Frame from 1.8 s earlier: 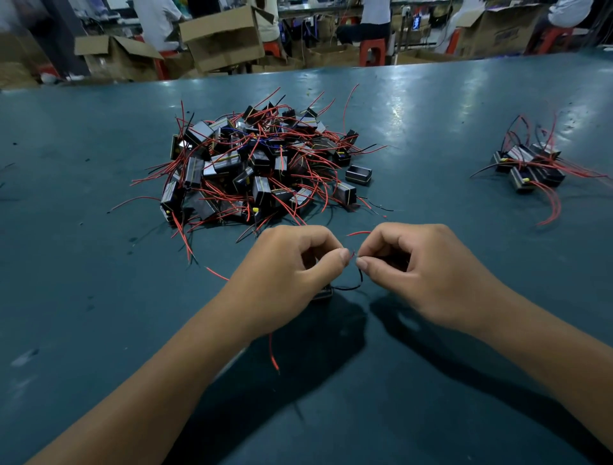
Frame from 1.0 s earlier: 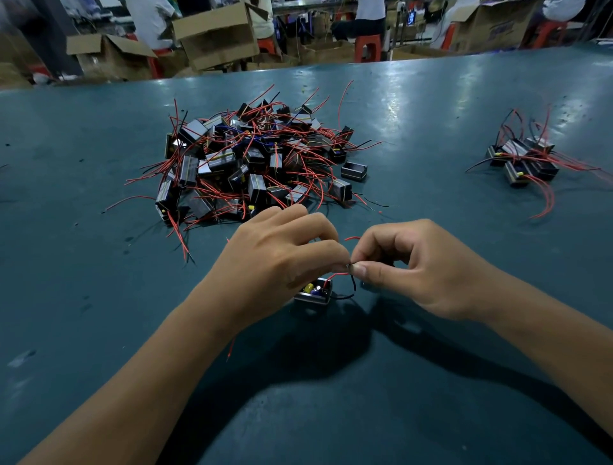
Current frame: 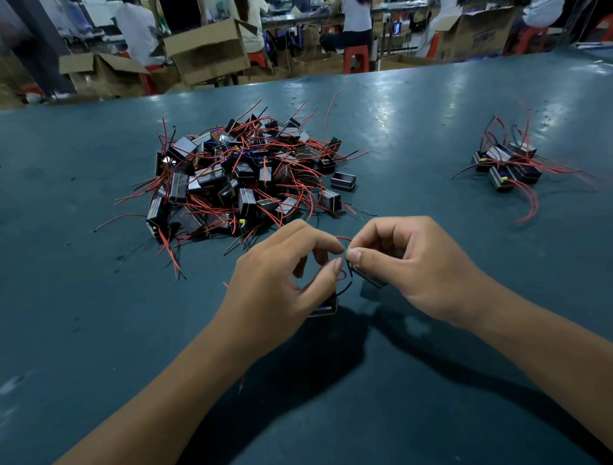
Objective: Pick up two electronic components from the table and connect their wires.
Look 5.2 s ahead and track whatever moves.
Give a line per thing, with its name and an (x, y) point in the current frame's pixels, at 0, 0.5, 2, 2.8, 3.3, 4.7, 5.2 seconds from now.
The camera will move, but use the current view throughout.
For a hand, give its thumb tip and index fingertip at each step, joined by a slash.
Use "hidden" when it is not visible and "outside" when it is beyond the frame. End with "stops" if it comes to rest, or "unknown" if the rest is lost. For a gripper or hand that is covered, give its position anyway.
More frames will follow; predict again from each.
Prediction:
black electronic module with red and black wires: (324, 305) (327, 305) (331, 317) (330, 319) (330, 318) (333, 313) (334, 310)
black electronic module with red and black wires: (370, 274) (374, 271) (373, 292) (362, 304) (361, 306) (389, 257) (394, 254)
left hand: (337, 257)/(340, 252) (344, 272)/(338, 242) (335, 264)/(344, 251) (322, 261)/(339, 264) (320, 264)/(331, 271) (338, 265)/(347, 250) (342, 266)/(359, 233)
right hand: (347, 254)/(352, 263) (353, 246)/(358, 255) (345, 276)/(347, 278) (346, 287)/(348, 291) (346, 288)/(348, 291) (349, 256)/(357, 263) (351, 251)/(355, 261)

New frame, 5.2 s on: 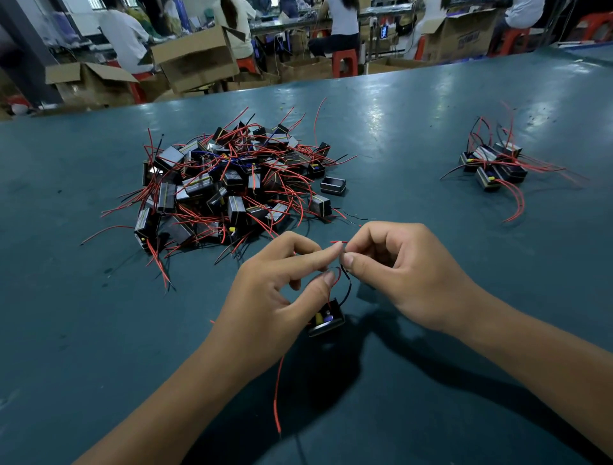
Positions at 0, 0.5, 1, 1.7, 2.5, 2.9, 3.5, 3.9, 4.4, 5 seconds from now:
black electronic module with red and black wires: (325, 318) (323, 318) (324, 320) (318, 322) (317, 324) (310, 325) (311, 327) (315, 326) (311, 322) (318, 333)
black electronic module with red and black wires: (383, 259) (381, 258) (378, 273) (374, 293) (366, 291) (370, 301) (366, 314) stops
left hand: (331, 273)/(347, 239) (330, 272)/(340, 246) (337, 273)/(338, 274) (328, 274)/(323, 281) (334, 284)/(334, 275) (326, 273)/(320, 272) (336, 277)/(329, 283) (331, 277)/(326, 274) (331, 272)/(328, 274) (360, 307)/(338, 276)
right hand: (340, 257)/(345, 267) (340, 255)/(345, 264) (339, 259)/(340, 265) (346, 259)/(351, 264) (343, 259)/(335, 253) (339, 270)/(337, 272) (339, 265)/(342, 274) (337, 263)/(341, 272) (334, 264)/(339, 270) (336, 267)/(343, 263)

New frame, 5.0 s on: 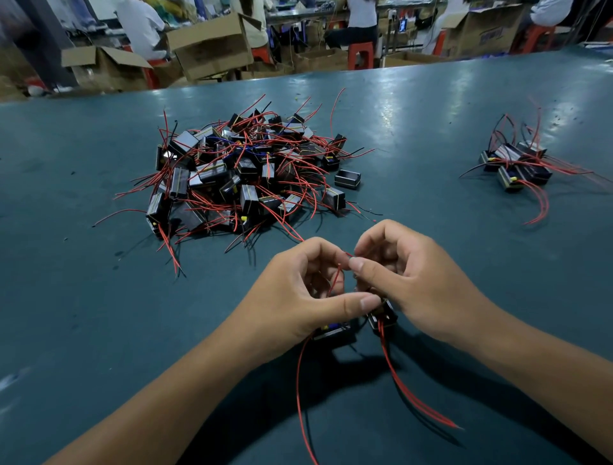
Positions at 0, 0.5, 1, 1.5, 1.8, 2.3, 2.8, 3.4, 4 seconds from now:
black electronic module with red and black wires: (330, 328) (331, 329) (326, 343) (317, 324) (316, 324) (314, 323) (319, 324) (324, 311) hidden
black electronic module with red and black wires: (381, 315) (375, 308) (383, 312) (377, 321) (385, 335) (379, 333) (379, 329) (356, 320) (364, 330)
left hand: (375, 303)/(353, 271) (356, 291)/(352, 283) (358, 320)/(359, 307) (328, 276)/(324, 281) (333, 272)/(332, 278) (332, 267)/(331, 276) (361, 279)/(339, 282) (380, 334)/(340, 287) (369, 302)/(336, 277)
right hand: (350, 261)/(358, 258) (352, 260)/(358, 263) (349, 267)/(354, 271) (352, 268)/(354, 261) (341, 280)/(347, 291) (353, 269)/(352, 280) (345, 275)/(356, 277) (351, 270)/(336, 252) (349, 270)/(351, 274)

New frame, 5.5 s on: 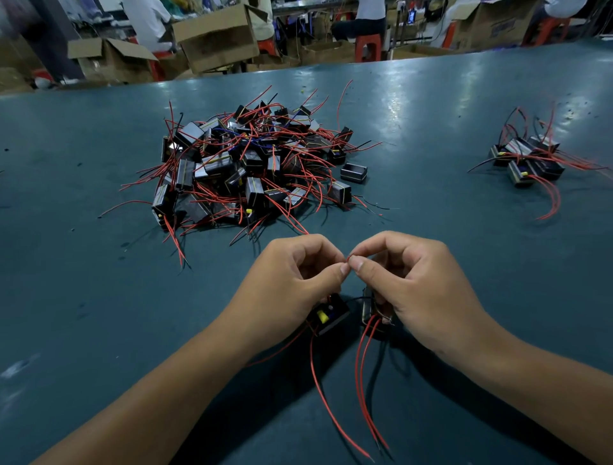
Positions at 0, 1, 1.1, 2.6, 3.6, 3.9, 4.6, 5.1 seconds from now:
left hand: (348, 266)/(344, 276) (349, 257)/(342, 266) (348, 256)/(340, 268) (339, 251)/(332, 274) (341, 270)/(336, 267) (345, 275)/(334, 275) (335, 263)/(337, 258) (344, 269)/(339, 263)
right hand: (352, 259)/(353, 265) (351, 265)/(351, 269) (352, 268)/(350, 272) (346, 269)/(354, 279) (347, 281)/(351, 288) (351, 281)/(353, 286) (354, 268)/(359, 276) (353, 275)/(356, 284)

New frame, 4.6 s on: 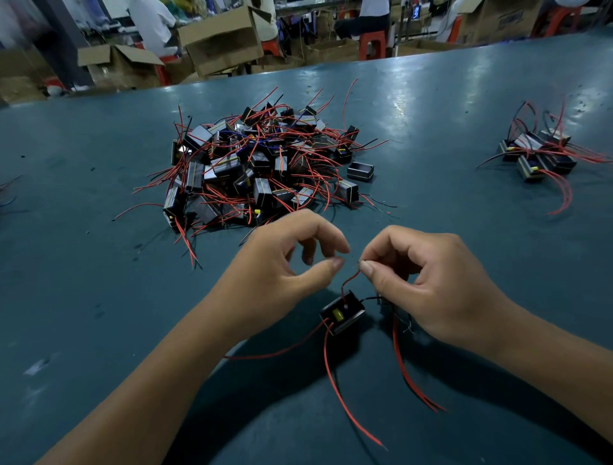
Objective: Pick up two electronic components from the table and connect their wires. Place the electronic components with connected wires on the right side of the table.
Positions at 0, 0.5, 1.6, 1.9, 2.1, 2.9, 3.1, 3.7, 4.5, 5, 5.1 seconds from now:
black electronic module with red and black wires: (342, 314) (340, 315) (342, 319) (348, 317) (349, 319) (341, 306) (343, 299) (335, 284) (345, 296) (372, 284) (380, 287)
black electronic module with red and black wires: (389, 305) (383, 309) (383, 309) (400, 323) (397, 322) (395, 291) (393, 289) (388, 286) (392, 284) (389, 275) (394, 276)
left hand: (344, 261)/(346, 256) (353, 266)/(348, 261) (354, 258)/(351, 262) (359, 256)/(353, 274) (357, 260)/(350, 276) (352, 265)/(346, 272) (344, 256)/(340, 254) (362, 278)/(365, 276) (353, 292)/(324, 300) (352, 292)/(356, 311) (345, 289)/(357, 308)
right hand: (363, 265)/(368, 273) (362, 273)/(365, 281) (360, 271)/(364, 278) (359, 269)/(366, 277) (359, 269)/(366, 278) (369, 254)/(374, 260) (382, 239)/(374, 238) (383, 287)/(382, 281) (382, 264)/(392, 265) (361, 301)/(375, 266) (364, 304)/(376, 267)

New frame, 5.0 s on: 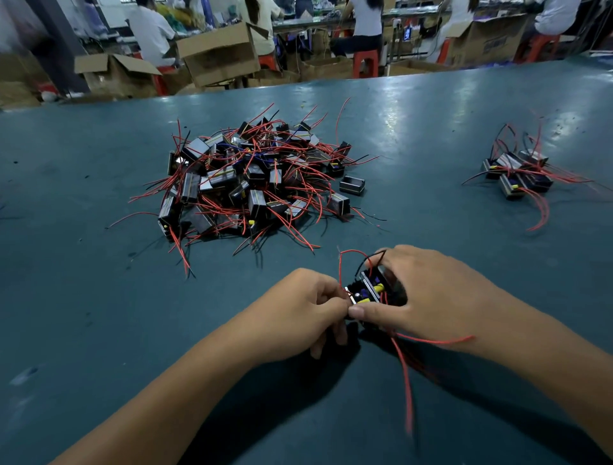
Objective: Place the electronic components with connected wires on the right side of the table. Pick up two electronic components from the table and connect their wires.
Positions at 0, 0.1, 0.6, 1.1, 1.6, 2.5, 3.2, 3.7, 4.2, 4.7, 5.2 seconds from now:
black electronic module with red and black wires: (359, 294) (365, 297) (467, 214) (516, 157) (515, 158) stops
black electronic module with red and black wires: (376, 286) (381, 287) (473, 214) (522, 153) (529, 157) stops
black electronic module with red and black wires: (339, 204) (339, 204) (339, 204) (339, 204) (339, 204) (352, 190) (315, 264) (313, 258) (323, 287) (322, 301) (317, 303)
left hand: (342, 302)/(346, 321) (335, 299)/(347, 317) (331, 276)/(330, 285) (335, 281)/(333, 289) (337, 282)/(335, 288) (327, 270)/(326, 276) (319, 250)/(324, 251) (316, 255)/(307, 243) (320, 305)/(315, 277) (309, 261)/(310, 250) (332, 294)/(330, 290)
right hand: (350, 311)/(365, 278) (353, 314)/(365, 278) (438, 226)/(470, 227) (505, 164)/(547, 164) (429, 162)/(459, 161) (352, 196)/(363, 193) (326, 277)/(327, 251) (356, 263)/(353, 249) (365, 268)/(368, 272) (358, 277)/(362, 283) (361, 275)/(369, 279)

